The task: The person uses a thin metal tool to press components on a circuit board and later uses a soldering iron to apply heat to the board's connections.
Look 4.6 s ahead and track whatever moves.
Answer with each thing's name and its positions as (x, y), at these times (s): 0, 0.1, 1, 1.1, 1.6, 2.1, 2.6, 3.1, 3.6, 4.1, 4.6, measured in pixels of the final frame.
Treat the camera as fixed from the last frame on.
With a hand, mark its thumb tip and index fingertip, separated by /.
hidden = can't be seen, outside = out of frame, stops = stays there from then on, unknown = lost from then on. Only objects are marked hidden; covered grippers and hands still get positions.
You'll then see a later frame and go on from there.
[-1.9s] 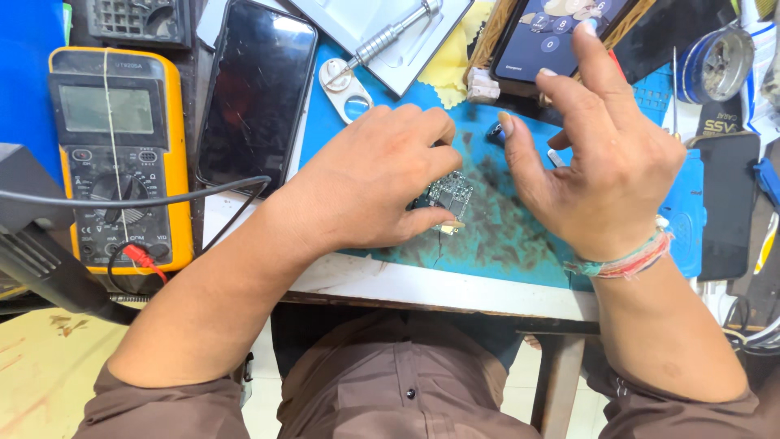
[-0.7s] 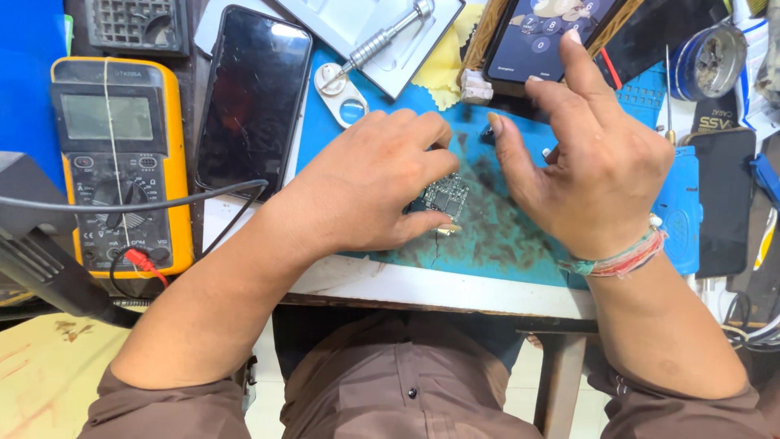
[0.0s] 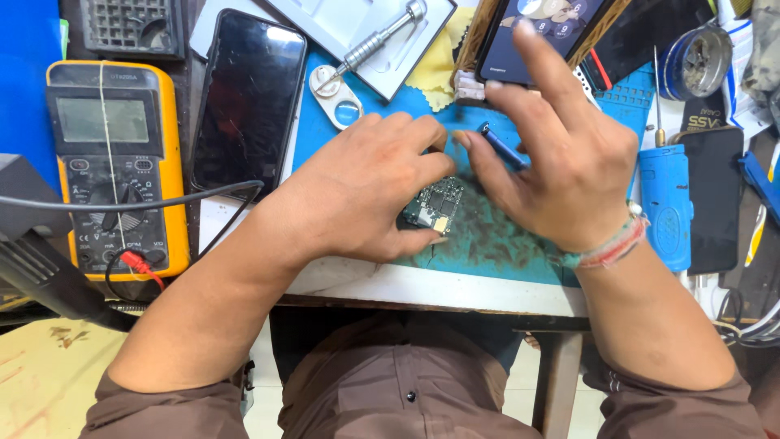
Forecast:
right hand: (466, 129)/(496, 95) (477, 144)/(499, 120) (480, 137)/(503, 96) (474, 140)/(494, 95) (480, 134)/(510, 108) (490, 116)/(529, 88) (471, 127)/(504, 94) (469, 126)/(500, 82) (473, 145)/(496, 118) (474, 154)/(506, 116) (477, 141)/(512, 91)

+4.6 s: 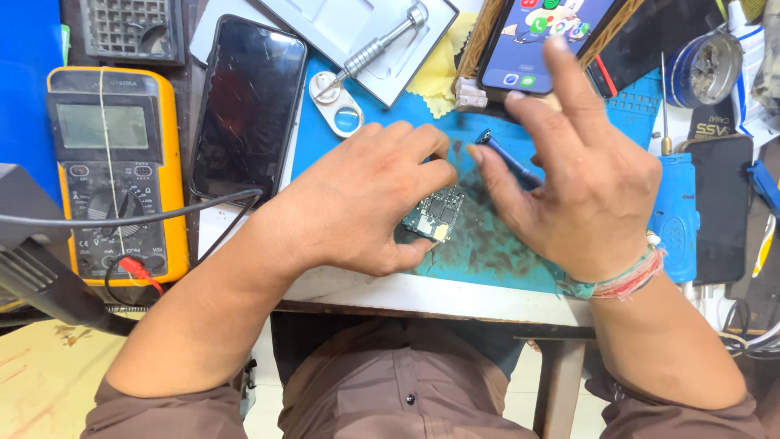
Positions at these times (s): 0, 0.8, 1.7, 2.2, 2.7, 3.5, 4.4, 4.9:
thin blue precision screwdriver: (524, 174) (524, 174) (524, 174) (524, 174) (524, 174) hidden (493, 189) (504, 229)
left hand: (422, 247)/(440, 185) (423, 248)/(441, 187) (423, 248)/(441, 185) (422, 249)/(443, 186) (422, 250)/(445, 186) (421, 249)/(441, 188) (447, 245)/(452, 178) (450, 232)/(426, 215)
right hand: (480, 149)/(515, 100) (519, 112)/(555, 61) (477, 185)/(508, 138) (476, 183)/(507, 133) (478, 182)/(512, 132) (460, 196)/(479, 160) (486, 195)/(495, 173) (466, 230)/(473, 210)

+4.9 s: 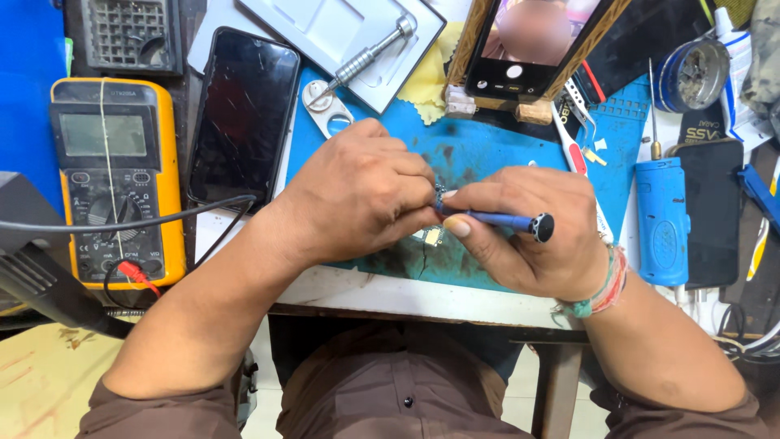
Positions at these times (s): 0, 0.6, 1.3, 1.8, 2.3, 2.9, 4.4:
black smartphone with working display: (530, 33) (530, 33) (530, 33) (530, 33) (530, 16) (550, 25) (416, 162)
thin blue precision screwdriver: (487, 218) (576, 139) (474, 197) stops
left hand: (438, 223)/(414, 207) (423, 254)/(433, 179) (411, 248)/(429, 182) (410, 247)/(425, 183) (410, 247)/(424, 184) (416, 250)/(431, 186) (303, 117)/(469, 122)
right hand: (450, 219)/(456, 200) (553, 127)/(534, 146) (490, 140)/(511, 135) (518, 104)/(537, 78) (629, 5)/outside (502, 77)/(627, 4) (476, 109)/(512, 45)

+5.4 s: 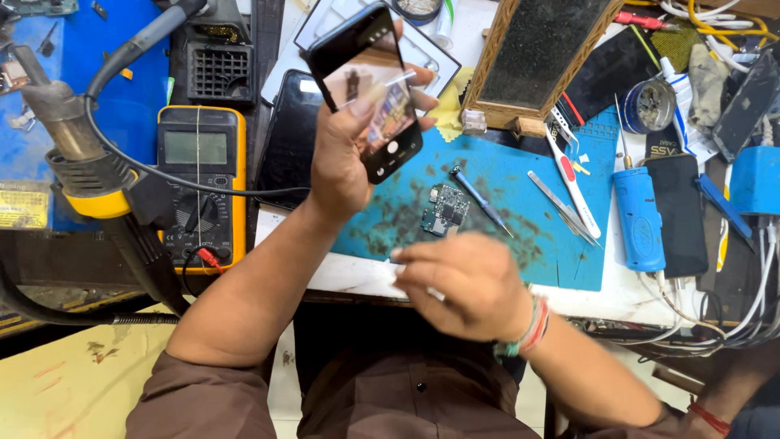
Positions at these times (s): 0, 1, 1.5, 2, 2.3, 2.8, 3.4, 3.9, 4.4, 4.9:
black smartphone with working display: (367, 93) (365, 82) (369, 85) (440, 150) (436, 148) (426, 144) (508, 213) outside hidden hidden
left hand: (363, 96)/(398, 55) (376, 99)/(390, 33) (296, 84)/(394, 35) (355, 115)/(483, 116) (425, 139)/(478, 129) (388, 131)/(467, 116) (420, 175)/(513, 137) (445, 217)/(439, 183) (450, 232)/(441, 175) (449, 240)/(442, 184)
right hand: (410, 279)/(406, 269) (406, 299)/(413, 292) (407, 298)/(414, 287) (441, 228)/(440, 215) (457, 216)/(438, 215) (472, 211)/(438, 195) (590, 210)/(522, 179) outside outside (511, 227)/(516, 201)

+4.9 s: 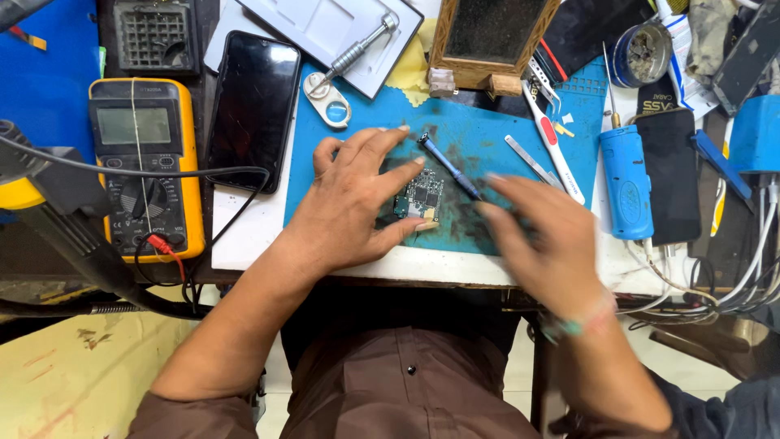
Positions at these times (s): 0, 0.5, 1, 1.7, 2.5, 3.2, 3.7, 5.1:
thin blue precision screwdriver: (457, 174) (530, 131) (517, 199) (509, 207) (510, 206) (512, 207) (483, 198) (516, 211)
left hand: (424, 231)/(416, 166) (408, 222)/(410, 157) (403, 218)/(414, 162) (402, 217)/(405, 173) (404, 217)/(409, 175) (407, 217)/(412, 174) (447, 191)/(456, 159) (460, 184)/(464, 172)
right hand: (494, 213)/(499, 185) (491, 143)/(499, 140) (468, 193)/(474, 186) (461, 198)/(465, 188) (462, 198)/(467, 190) (465, 198)/(471, 192) (473, 192)/(476, 177) (519, 205)/(527, 195)

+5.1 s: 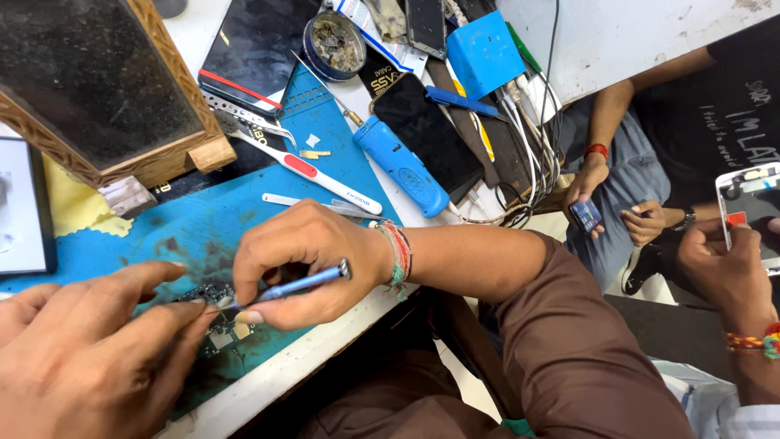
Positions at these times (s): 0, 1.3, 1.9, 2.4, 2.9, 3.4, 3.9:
thin blue precision screwdriver: (288, 289) (280, 280) (271, 296) (256, 302) stops
left hand: (202, 323)/(190, 314) (213, 369)/(183, 291) (182, 409)/(134, 366) (169, 417)/(117, 378) (169, 419)/(119, 376) (166, 420)/(116, 376) (162, 422)/(114, 378)
right hand: (256, 320)/(256, 303) (250, 313)/(248, 294) (238, 317)/(238, 308) (225, 324)/(225, 315) stops

